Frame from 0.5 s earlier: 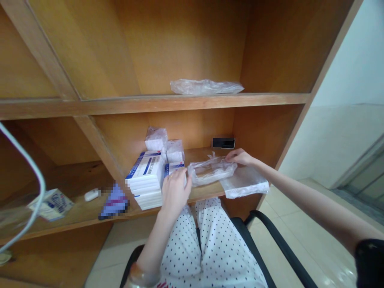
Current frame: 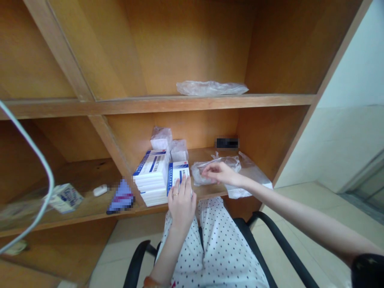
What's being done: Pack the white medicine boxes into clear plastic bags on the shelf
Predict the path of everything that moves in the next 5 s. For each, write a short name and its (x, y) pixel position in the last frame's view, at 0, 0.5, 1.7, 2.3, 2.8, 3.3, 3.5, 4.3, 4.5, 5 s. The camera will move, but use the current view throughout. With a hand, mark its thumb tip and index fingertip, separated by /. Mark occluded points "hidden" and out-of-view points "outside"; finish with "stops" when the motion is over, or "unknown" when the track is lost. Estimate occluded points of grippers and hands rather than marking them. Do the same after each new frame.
clear plastic bag: (215, 169) (218, 170) (216, 176) (208, 179) (204, 185) (202, 176) (201, 173) (195, 171) (193, 171) (200, 174)
stack of white and blue medicine boxes: (179, 177) (179, 188) (212, 167) (208, 169) (207, 173) (204, 176) (203, 175) (194, 177) (194, 176) (200, 179)
left hand: (192, 192)/(192, 176) (192, 209)/(193, 196) (188, 166)/(189, 165) (183, 162)/(184, 159) (190, 170)/(190, 176) (192, 149)/(192, 149) (184, 147)/(184, 147) (174, 141)/(174, 140) (175, 142)/(175, 141) (191, 145)/(195, 140)
right hand: (204, 175)/(202, 175) (182, 183)/(181, 186) (212, 174)/(205, 155) (209, 177)/(201, 161) (211, 181)/(199, 167) (202, 182)/(192, 162) (210, 176)/(204, 159) (223, 159)/(225, 163) (222, 146)/(219, 148) (197, 147)/(195, 147)

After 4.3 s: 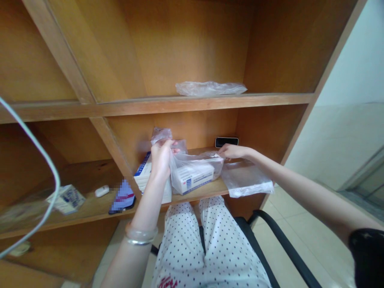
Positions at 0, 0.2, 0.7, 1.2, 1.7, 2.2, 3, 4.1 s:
clear plastic bag: (196, 170) (193, 170) (200, 174) (200, 178) (198, 175) (200, 177) (200, 180) (202, 181)
stack of white and blue medicine boxes: (194, 176) (194, 175) (200, 178) (200, 180) (198, 179) (200, 181) stops
left hand: (174, 141)/(174, 140) (175, 142)/(175, 141) (191, 145)/(195, 140) (195, 154)/(198, 143) (185, 150)/(183, 148) (196, 156)/(186, 143) (193, 164)/(193, 161) (193, 160)/(194, 156)
right hand: (223, 158)/(224, 162) (221, 145)/(218, 147) (196, 146)/(194, 147) (191, 146)/(190, 154) (200, 144)/(198, 148) (192, 148)/(190, 157) (195, 167)/(195, 164) (199, 164)/(196, 162)

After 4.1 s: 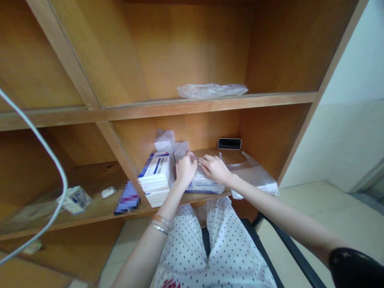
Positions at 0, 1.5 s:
left hand: (195, 161)/(196, 157) (190, 166)/(191, 163)
right hand: (201, 165)/(198, 163) (204, 184)/(207, 166)

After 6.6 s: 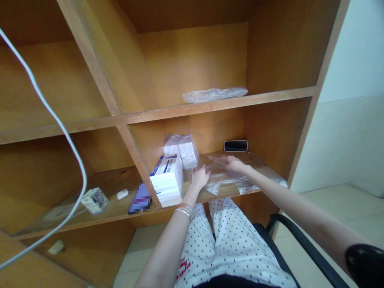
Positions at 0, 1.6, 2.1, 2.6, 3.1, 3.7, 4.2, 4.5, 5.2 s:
clear plastic bag: (218, 175) (214, 177) (216, 176) (212, 177) (218, 177) (218, 177) (215, 186) stops
stack of white and blue medicine boxes: (166, 170) (166, 170) (166, 170) (166, 171) (164, 168) (208, 150) (210, 164) (213, 171) (213, 174)
left hand: (207, 172)/(207, 167) (200, 193)/(201, 185) (204, 164)/(207, 161) (181, 175)/(179, 166) (179, 181)/(176, 176) (201, 171)/(201, 163) (190, 171)/(192, 167) (187, 160)/(190, 155) (196, 170)/(193, 170)

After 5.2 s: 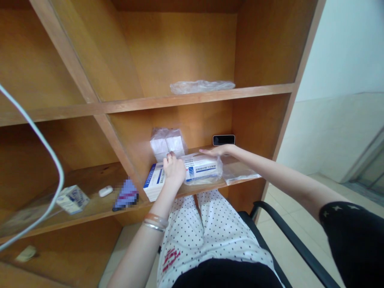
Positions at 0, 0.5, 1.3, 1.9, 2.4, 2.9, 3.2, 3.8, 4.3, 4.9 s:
clear plastic bag: (203, 173) (204, 172) (200, 168) (202, 167) (200, 168) (202, 164) (203, 169) (203, 169) (200, 169) (198, 169)
left hand: (183, 163)/(180, 164) (176, 165)/(178, 167) (179, 159)/(179, 162) (174, 149)/(175, 152) (173, 141)/(170, 142) (191, 136)/(191, 137) (198, 154)/(199, 145) (195, 153)/(192, 148) (190, 153)/(190, 151) (186, 153)/(186, 153)
right hand: (201, 154)/(204, 155) (224, 170)/(226, 170) (219, 158)/(219, 160) (212, 148)/(210, 149) (216, 129)/(217, 129) (202, 137)/(202, 132) (192, 146)/(196, 155) (196, 149)/(195, 154) (193, 156)/(194, 156) (197, 154)/(193, 155)

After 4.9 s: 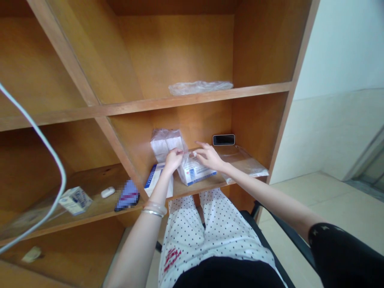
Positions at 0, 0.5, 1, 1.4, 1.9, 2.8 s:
clear plastic bag: (197, 169) (199, 169) (200, 168) (197, 165) (197, 166) (191, 152)
stack of white and blue medicine boxes: (197, 171) (199, 170) (200, 169) (197, 166) (197, 168) (191, 154)
left hand: (185, 153)/(186, 154) (183, 159)/(184, 160) (184, 162)/(178, 160) (188, 164)/(184, 164) (185, 165)/(186, 164) (191, 166)/(190, 161)
right hand: (196, 154)/(193, 155) (208, 158)/(206, 164) unknown

